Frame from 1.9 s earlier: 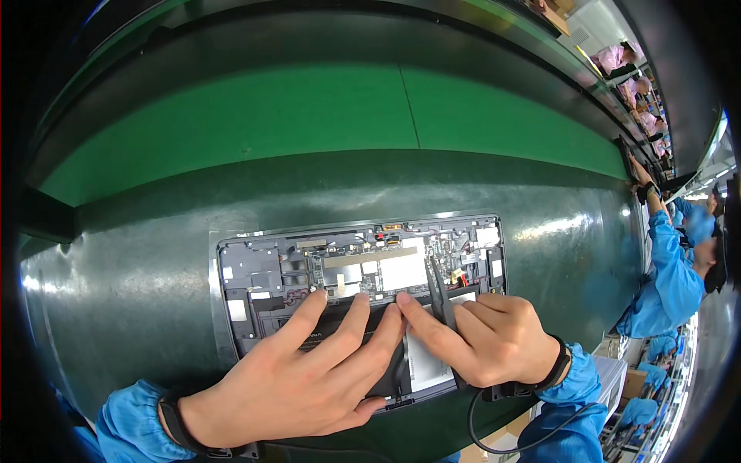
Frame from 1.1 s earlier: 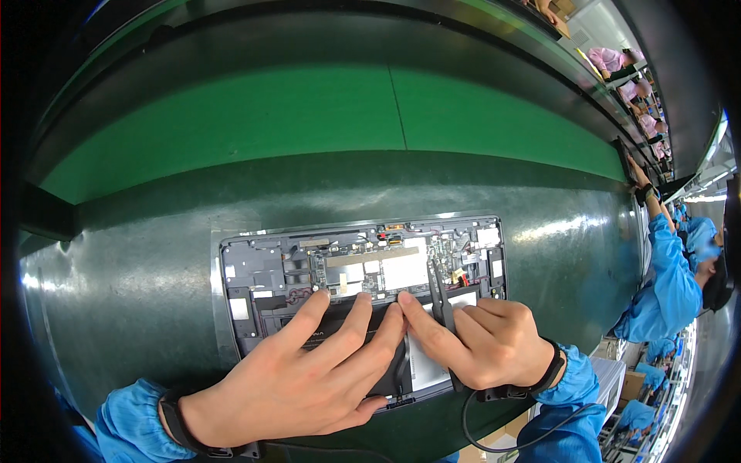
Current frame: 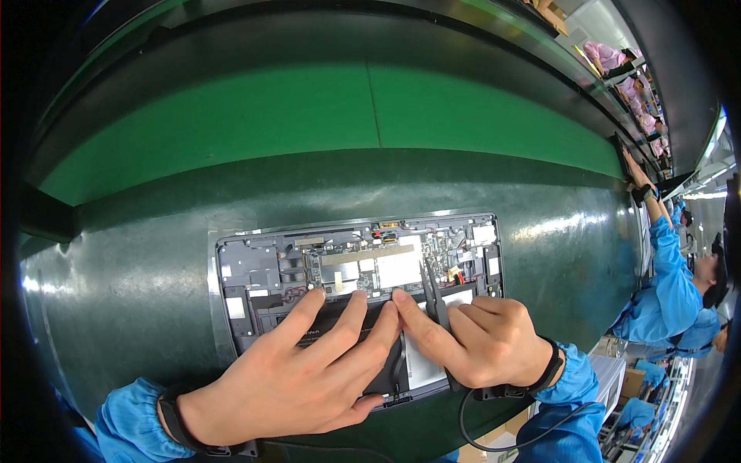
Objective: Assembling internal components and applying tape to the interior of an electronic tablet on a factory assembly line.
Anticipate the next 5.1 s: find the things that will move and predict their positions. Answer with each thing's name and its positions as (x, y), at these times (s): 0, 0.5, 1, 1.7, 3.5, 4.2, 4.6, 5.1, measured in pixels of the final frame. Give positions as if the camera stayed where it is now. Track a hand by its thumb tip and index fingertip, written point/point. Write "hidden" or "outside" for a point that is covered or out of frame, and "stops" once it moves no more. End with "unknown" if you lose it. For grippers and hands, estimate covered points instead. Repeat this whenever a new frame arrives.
black tweezers: (438, 307) (437, 306) (538, 445) (379, 453) (176, 413) (173, 373) (175, 378) (174, 383)
left hand: (377, 397)/(378, 330) (376, 395)/(378, 329) (321, 443)/(329, 407) outside/(253, 452) (228, 451)/(186, 428) (232, 460)/(198, 434) unknown
right hand: (436, 328)/(406, 295) (434, 332)/(406, 292) (488, 444)/(507, 410) outside/(347, 462) (174, 421)/(173, 400) (174, 385)/(170, 372) (177, 389)/(170, 376) (177, 393)/(170, 382)

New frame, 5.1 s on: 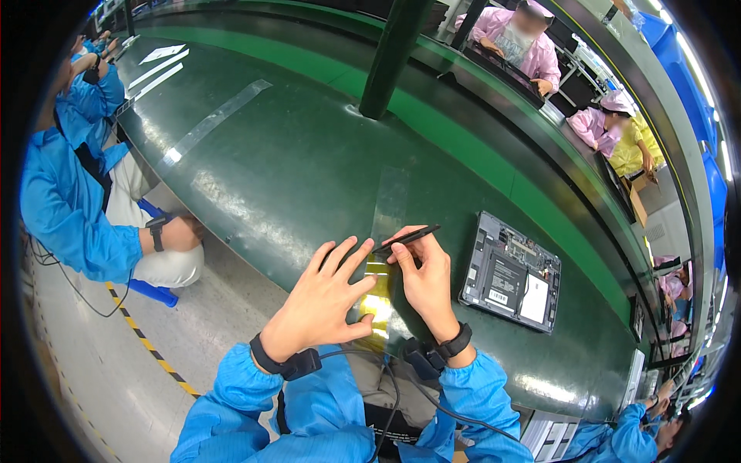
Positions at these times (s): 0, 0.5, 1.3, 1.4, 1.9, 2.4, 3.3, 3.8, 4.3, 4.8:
black tweezers: (408, 237) (410, 237) (406, 238) (408, 238) (548, 310) (560, 319) (545, 303) (546, 302) (544, 301) (561, 326)
small piece of yellow tape: hidden hidden (376, 259) (377, 259) (532, 300) (550, 299) (529, 287) (530, 288) hidden hidden
left hand: (371, 318)/(371, 280) (369, 319)/(373, 279) (370, 319)/(371, 280) (369, 319)/(370, 281) (405, 297)/(429, 257) (492, 307)/(523, 293) (490, 309)/(520, 293) (491, 310)/(521, 293) (489, 308)/(522, 286) (499, 312)/(526, 287)
right hand: (397, 244)/(400, 236) (396, 244)/(399, 236) (396, 243)/(401, 235) (396, 244)/(402, 235) (541, 303)/(540, 299) (561, 313)/(558, 310) (544, 296)/(539, 300) (545, 296)/(542, 299) (542, 295)/(541, 300) (558, 318)/(559, 317)

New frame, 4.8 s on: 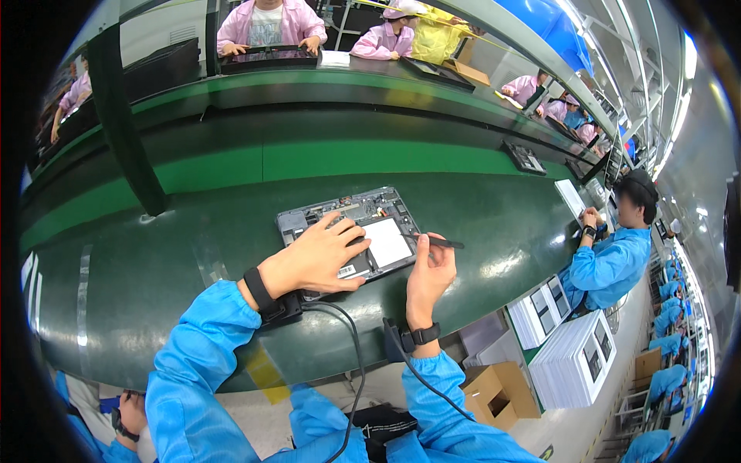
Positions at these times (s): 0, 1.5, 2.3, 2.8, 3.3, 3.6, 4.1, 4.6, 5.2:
black tweezers: (434, 241) (260, 287) (259, 289) (259, 299) (286, 279) (447, 208) (422, 235) (401, 192) (395, 198)
small piece of yellow tape: hidden hidden hidden (238, 332) (250, 316) (411, 228) (406, 254) (386, 213) (379, 218)
left hand: (361, 278)/(369, 238) (265, 373)/(249, 332) unknown
right hand: (425, 237)/(427, 234) (254, 297)/(253, 290) (252, 300)/(251, 293) (253, 308)/(251, 300) (278, 290)/(276, 280) (443, 208)/(438, 203) (423, 234)/(413, 235) (398, 194)/(392, 197) (391, 198)/(388, 201)

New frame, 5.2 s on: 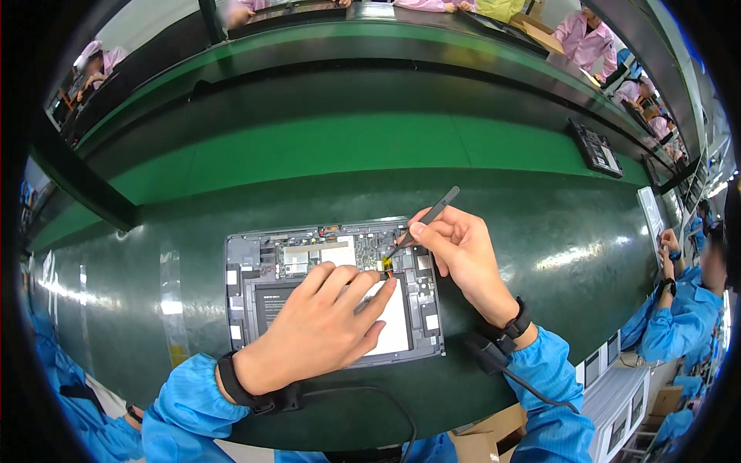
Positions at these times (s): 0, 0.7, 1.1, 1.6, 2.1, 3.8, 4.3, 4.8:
open tablet with exposed battery and circuit board: (336, 295) (336, 295) (336, 295) (336, 295) (336, 295) (336, 295) (342, 299) (315, 288)
black tweezers: (424, 221) (423, 220) (422, 221) (422, 221) (439, 207) (399, 259) (423, 240) (443, 223)
right hand: (416, 223)/(412, 225) (415, 221)/(410, 224) (413, 225)/(409, 225) (411, 227)/(407, 227) (431, 211)/(426, 205) (408, 275)/(411, 266) (433, 238)/(440, 242) (451, 233)/(433, 243)

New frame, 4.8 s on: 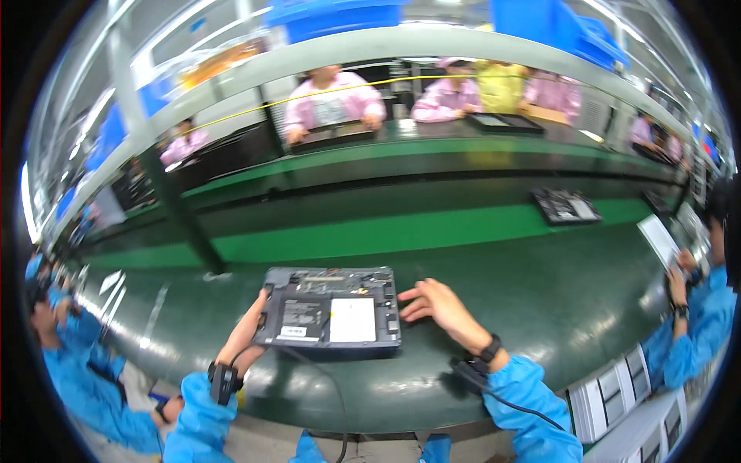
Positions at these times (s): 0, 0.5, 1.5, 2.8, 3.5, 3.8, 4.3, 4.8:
open tablet with exposed battery and circuit board: (330, 308) (194, 323) hidden hidden (118, 324) (118, 324) (118, 324) hidden
open tablet with exposed battery and circuit board: (566, 207) (566, 207) (566, 207) (554, 198) (349, 337) (354, 347) (348, 353) (348, 353)
black tweezers: (413, 273) (430, 267) (544, 248) (561, 254) (545, 242) (499, 249) (398, 317) (370, 344)
left hand: (262, 292)/(282, 299) (156, 337)/(166, 333) (231, 263)/(236, 258) (531, 187)/(534, 189) (278, 350)/(295, 330) (279, 356)/(291, 345) (327, 383)/(345, 353) (326, 383)/(344, 365)
right hand: (421, 281)/(413, 291) (424, 280)/(419, 289) (543, 237)/(536, 241) (566, 250)/(561, 251) (553, 238)/(543, 231) (517, 234)/(497, 236) (379, 326)/(371, 307) (367, 364)/(356, 341)

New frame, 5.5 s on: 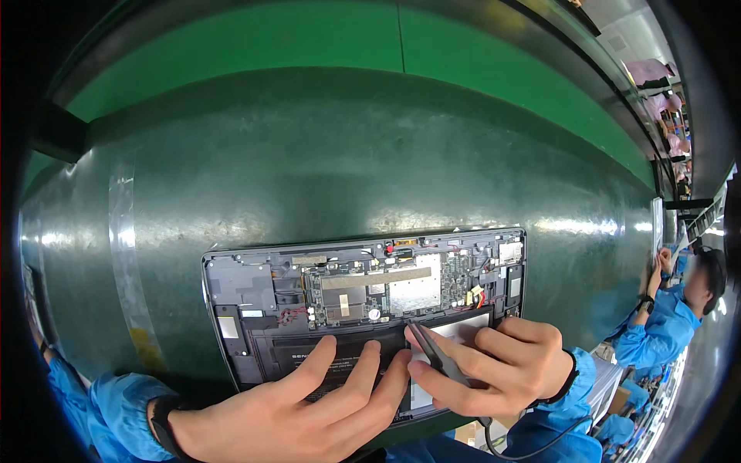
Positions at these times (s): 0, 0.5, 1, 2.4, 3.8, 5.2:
black tweezers: (443, 361) (445, 354) (456, 352) (449, 350) (439, 339) (474, 375)
left hand: (366, 419)/(381, 378) (356, 422)/(381, 377) (388, 406)/(404, 367) (373, 413)/(381, 375) (369, 403)/(376, 367) (368, 403)/(375, 356)
right hand: (430, 385)/(421, 363) (424, 385)/(421, 360) (430, 393)/(431, 358) (425, 394)/(432, 357) (416, 390)/(419, 346) (445, 395)/(436, 357)

